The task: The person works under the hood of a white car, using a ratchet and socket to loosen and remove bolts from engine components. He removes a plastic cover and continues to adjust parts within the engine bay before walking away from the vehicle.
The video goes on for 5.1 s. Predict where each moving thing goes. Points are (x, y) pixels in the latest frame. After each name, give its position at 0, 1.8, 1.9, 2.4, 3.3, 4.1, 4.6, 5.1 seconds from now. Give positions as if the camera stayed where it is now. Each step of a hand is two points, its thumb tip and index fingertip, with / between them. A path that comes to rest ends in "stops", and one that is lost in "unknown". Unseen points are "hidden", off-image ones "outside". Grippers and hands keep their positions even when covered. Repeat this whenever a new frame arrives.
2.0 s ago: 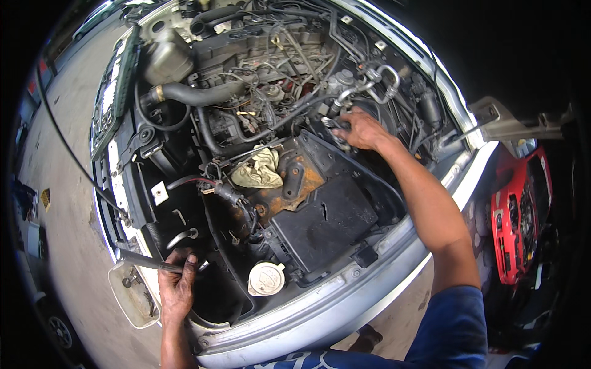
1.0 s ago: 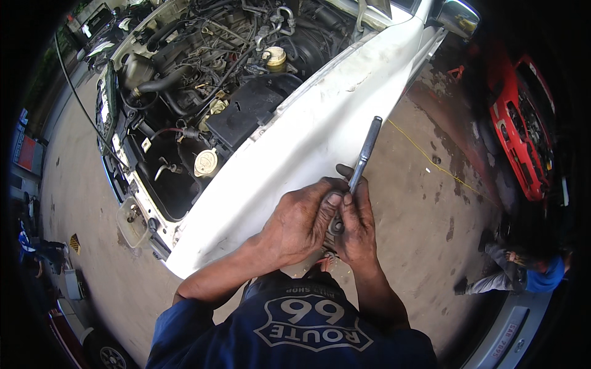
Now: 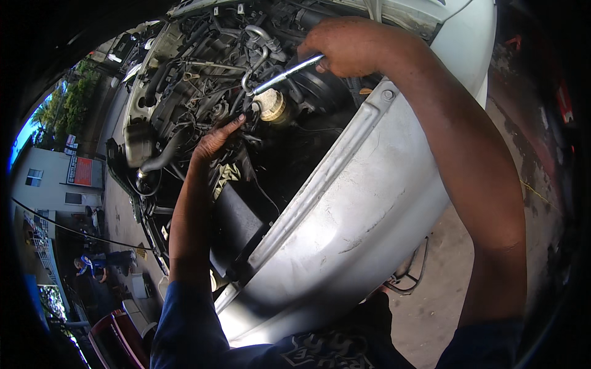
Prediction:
chrome ratchet wrench: (297, 68) (276, 123) (278, 122) (280, 95) (286, 79) (252, 89) (251, 90) (256, 88)
left hand: (245, 122)/(243, 118) (250, 119)/(257, 112) (251, 118)/(257, 112) (247, 118)/(254, 121) (248, 115)/(251, 118) (237, 123)/(238, 122) (234, 122)/(238, 127) (237, 123)/(243, 128)
right hand: (326, 68)/(311, 58) (282, 133)/(294, 122) (285, 132)/(297, 121) (292, 105)/(301, 97) (300, 89)/(303, 77) (279, 84)/(289, 84) (274, 83)/(282, 81) (281, 89)/(287, 84)

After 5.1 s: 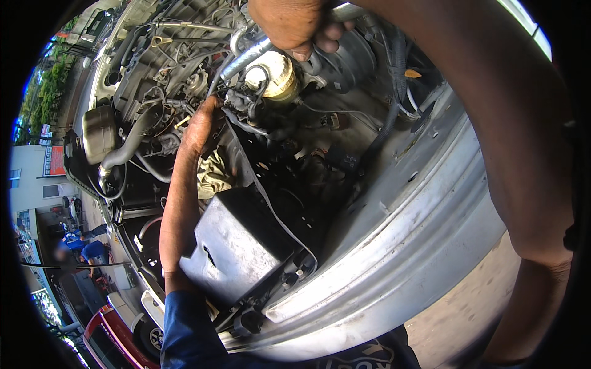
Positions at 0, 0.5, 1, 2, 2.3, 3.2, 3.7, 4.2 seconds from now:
chrome ratchet wrench: (261, 47) (253, 67) (249, 80) (256, 71) (259, 98) (261, 76) (257, 75) (265, 77)
left hand: (219, 98)/(225, 104) (215, 107)/(220, 99) (238, 98)/(240, 88) (236, 98)/(235, 89) (234, 99)/(232, 89) (243, 95)/(243, 84) (226, 89)/(239, 83) (235, 82)/(237, 72)
right hand: (303, 52)/(310, 45) (296, 55)/(300, 45) (256, 106)/(283, 94) (269, 90)/(281, 73) (265, 107)/(268, 78) (274, 101)/(283, 76) (273, 92)/(281, 69) (274, 87)/(280, 69)

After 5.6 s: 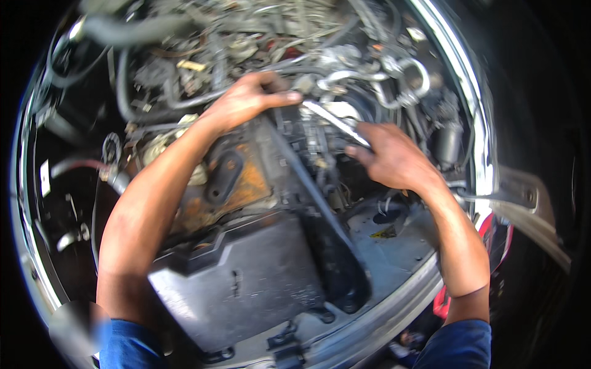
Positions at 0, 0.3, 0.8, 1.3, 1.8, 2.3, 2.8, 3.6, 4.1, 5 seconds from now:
chrome ratchet wrench: (344, 127) (331, 124) (332, 104) (333, 134) (348, 127) (350, 121) (355, 120) (330, 136) (339, 131) (343, 135)
left hand: (294, 100)/(284, 96) (284, 95)/(278, 92) (282, 88)/(275, 86) (308, 95)/(289, 86) (314, 85)/(304, 77) (311, 83)/(300, 76) (319, 81)/(302, 74) (295, 82)/(277, 82) (311, 86)/(298, 82) (318, 82)/(304, 78)
right hand: (354, 149)/(364, 142) (345, 150)/(352, 146) (341, 141)/(351, 141) (316, 154)/(329, 170) (333, 151)/(336, 150) (337, 139)/(350, 151) (340, 144)/(355, 153) (315, 159)/(334, 174) (329, 150)/(334, 163) (324, 165)/(332, 158)

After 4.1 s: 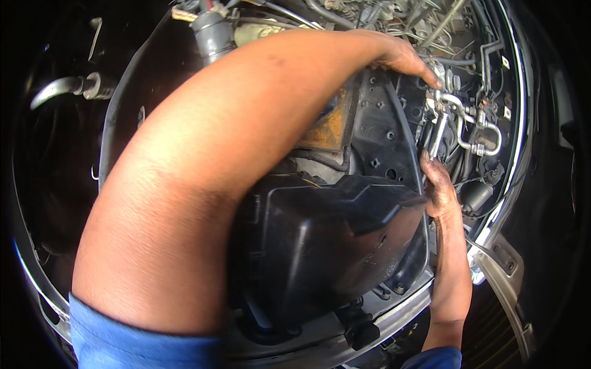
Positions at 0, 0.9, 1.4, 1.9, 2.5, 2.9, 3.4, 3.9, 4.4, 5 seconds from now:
chrome ratchet wrench: (437, 140) (441, 147) (441, 146) (442, 143) (432, 136) (422, 118) (424, 122) (422, 135) (423, 134) (427, 139)
left hand: (440, 93)/(413, 73) (445, 95)/(416, 73) (431, 69)/(412, 73) (418, 74)/(402, 68) (406, 73)/(395, 62) (417, 193)/(401, 149) unknown
right hand: (424, 150)/(411, 159) (420, 160)/(410, 153) (414, 169)/(413, 155) (413, 170)/(411, 158) (406, 159)/(411, 152) (401, 142)/(405, 131) (402, 143)/(406, 133) (402, 154)/(407, 149) (403, 155)/(405, 148) (402, 159)/(406, 156)

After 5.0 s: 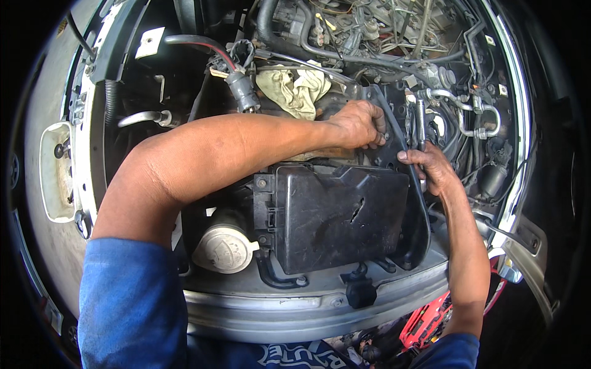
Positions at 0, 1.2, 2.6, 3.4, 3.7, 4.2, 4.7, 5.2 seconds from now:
left hand: (379, 144)/(377, 137) (381, 142)/(377, 132) (367, 140)/(369, 129) (380, 137)/(370, 128) (372, 138)/(369, 127) (387, 136)/(385, 131) (49, 178)/(53, 172) (74, 174)/(74, 177)
right hand: (401, 154)/(410, 153) (407, 143)/(415, 149) (401, 144)/(408, 154) (399, 146)/(412, 148) (399, 145)/(407, 149) (410, 142)/(414, 144) (414, 133)/(415, 137) (410, 140)/(409, 137)

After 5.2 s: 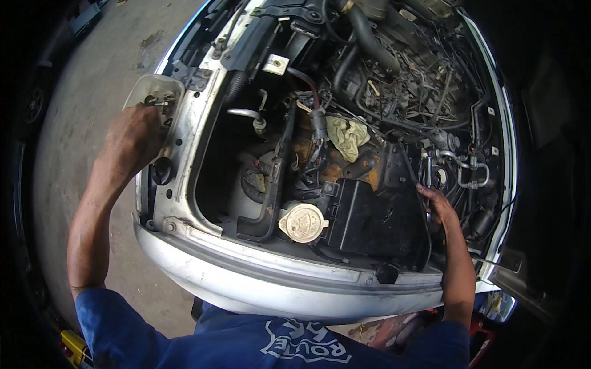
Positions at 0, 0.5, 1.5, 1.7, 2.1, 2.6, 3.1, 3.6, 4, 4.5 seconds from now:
chrome ratchet wrench: (429, 177) (427, 177) (427, 137) (421, 138) stops
small metal bolt: (161, 104) (143, 115) hidden hidden hidden hidden hidden hidden hidden hidden
left hand: (154, 130)/(150, 132) (141, 125)/(138, 119) (393, 136)/(388, 129) (392, 145)/(389, 138) (389, 150)/(386, 141) (389, 153)/(383, 145) (390, 154)/(385, 144) (389, 155)/(385, 144) (389, 155)/(387, 143) (390, 154)/(386, 150)
right hand: (418, 187)/(417, 188) (416, 186)/(416, 189) (429, 158)/(436, 156) (417, 151)/(427, 146) (420, 153)/(428, 150) stops

